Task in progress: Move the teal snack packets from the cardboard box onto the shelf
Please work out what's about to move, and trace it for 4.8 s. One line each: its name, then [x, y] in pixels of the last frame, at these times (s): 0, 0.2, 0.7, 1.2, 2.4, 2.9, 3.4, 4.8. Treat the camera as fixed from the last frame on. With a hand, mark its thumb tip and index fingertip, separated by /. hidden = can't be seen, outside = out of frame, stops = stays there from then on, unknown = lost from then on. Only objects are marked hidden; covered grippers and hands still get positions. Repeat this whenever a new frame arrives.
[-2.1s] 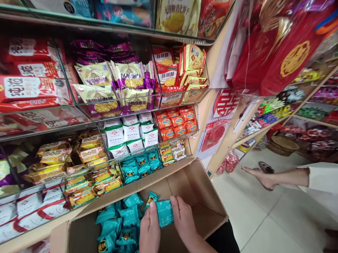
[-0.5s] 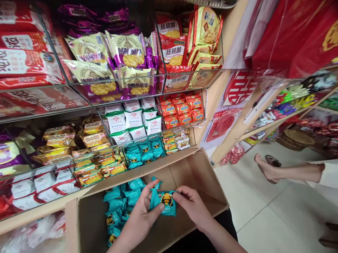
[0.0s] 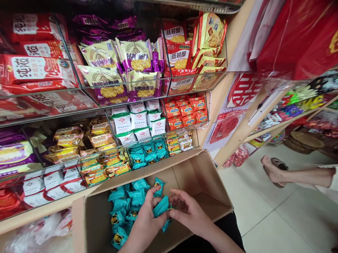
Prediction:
teal snack packet: [162, 209] [166, 208] [158, 151] [153, 146] hidden hidden hidden hidden
left hand: [172, 209]/[163, 188] [171, 211]/[160, 194] [155, 154]/[154, 149] [151, 148]/[154, 141] [162, 150]/[161, 145] [147, 217]/[154, 209] [136, 208]/[138, 201] [153, 192]/[152, 206]
right hand: [171, 212]/[168, 195] [174, 203]/[173, 204] [181, 205]/[180, 209] [187, 205]/[185, 208] [186, 206]/[185, 209] unknown

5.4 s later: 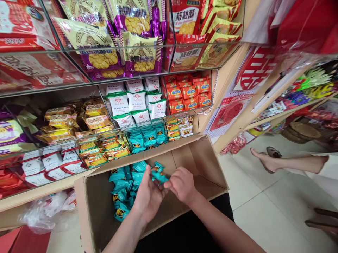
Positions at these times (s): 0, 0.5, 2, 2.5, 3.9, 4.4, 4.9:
teal snack packet: [159, 177] [164, 181] [158, 128] hidden hidden hidden hidden
left hand: [152, 168]/[159, 167] [159, 173]/[160, 163] [161, 130]/[159, 127] [162, 129]/[160, 121] [153, 143]/[155, 144] unknown
right hand: [167, 183]/[172, 187] [168, 183]/[168, 182] [184, 190]/[184, 192] [183, 191]/[183, 191] [183, 194]/[181, 196] unknown

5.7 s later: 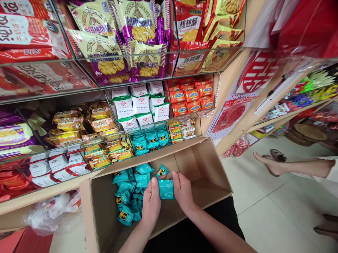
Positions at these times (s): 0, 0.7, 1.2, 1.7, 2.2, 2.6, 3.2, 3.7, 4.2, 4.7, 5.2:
teal snack packet: [166, 189] [171, 188] [170, 190] [169, 198] [158, 154] [152, 137] hidden hidden hidden hidden hidden
left hand: [156, 178]/[163, 176] [167, 184]/[163, 170] [170, 193]/[167, 182] [168, 201]/[171, 182] [159, 155]/[156, 146] [158, 136]/[154, 134] [157, 138]/[157, 128] [156, 138]/[155, 128] [158, 145]/[157, 138] [152, 218]/[158, 210] [154, 187]/[153, 182]
right hand: [174, 172]/[173, 182] [181, 189]/[178, 179] [175, 193]/[175, 184] [176, 205]/[172, 186] [187, 183]/[186, 183] [187, 192]/[186, 193] [186, 194]/[185, 194] [186, 195]/[184, 194] [174, 198]/[172, 189] [164, 198]/[160, 185] [169, 187]/[168, 183]

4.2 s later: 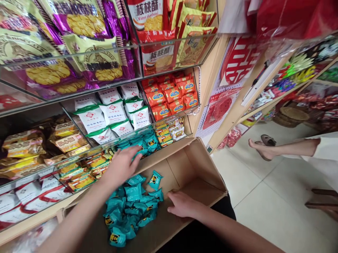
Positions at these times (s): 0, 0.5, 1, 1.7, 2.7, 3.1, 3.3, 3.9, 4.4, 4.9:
teal snack packet: hidden hidden [158, 197] [153, 208] [154, 212] [156, 215] [151, 222] [146, 145] [152, 140] [152, 140]
left hand: [141, 158]/[142, 149] [141, 246]/[149, 233] [143, 205]/[143, 197] [142, 196]/[146, 199] [135, 195]/[143, 199] [146, 208]/[149, 202] [154, 235]/[157, 200] [147, 147]/[145, 141] [153, 141]/[152, 136] [152, 141]/[152, 137]
right hand: [169, 210]/[166, 200] [160, 209]/[155, 195] [162, 199]/[161, 195] [159, 187]/[163, 198] [163, 190]/[164, 199] [168, 193]/[169, 203] [162, 205]/[165, 214] [178, 188]/[185, 199] stops

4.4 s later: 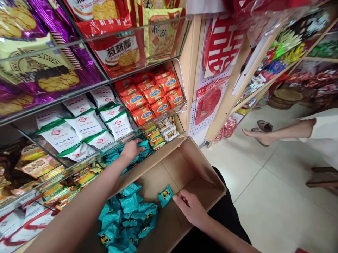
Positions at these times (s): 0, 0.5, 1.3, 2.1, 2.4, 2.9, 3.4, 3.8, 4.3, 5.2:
teal snack packet: [165, 195] [165, 195] [165, 195] [157, 214] [155, 204] [155, 207] [159, 214] [156, 225] [134, 165] [142, 153]
left hand: [143, 147]/[142, 142] [142, 148]/[142, 142] [136, 156]/[139, 150] [140, 223]/[144, 214] [128, 217]/[140, 209] [122, 218]/[132, 215] [138, 231]/[134, 207] [142, 237]/[142, 217] [119, 169]/[118, 158] [140, 157]/[137, 155]
right hand: [174, 196]/[181, 206] [175, 196]/[180, 207] [170, 205]/[170, 206] [151, 227]/[156, 216] [153, 199]/[155, 210] [155, 201]/[158, 210] [148, 215]/[157, 222] [149, 252]/[149, 233] [165, 211]/[166, 212] [179, 214]/[177, 212]

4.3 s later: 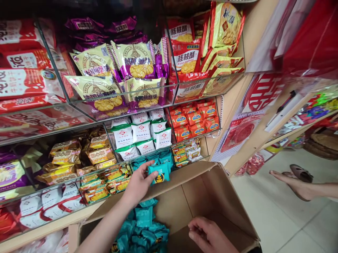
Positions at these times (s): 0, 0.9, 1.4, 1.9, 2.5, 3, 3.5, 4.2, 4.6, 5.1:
teal snack packet: [159, 173] [165, 163] [168, 164] [168, 163] hidden hidden hidden hidden hidden hidden
teal snack packet: hidden hidden hidden hidden hidden hidden hidden [173, 247] [170, 236] [168, 240]
left hand: [158, 173]/[155, 162] [167, 167]/[164, 165] [167, 166]/[168, 162] [167, 169]/[168, 164] [159, 169]/[159, 166] [156, 171]/[155, 171] outside [168, 230]/[167, 245] [157, 229]/[160, 227] [155, 225]/[156, 231]
right hand: [191, 234]/[191, 235] [199, 245]/[196, 242] [200, 245]/[197, 243] [200, 246]/[197, 242] [199, 244]/[197, 242] [196, 250]/[192, 242] unknown

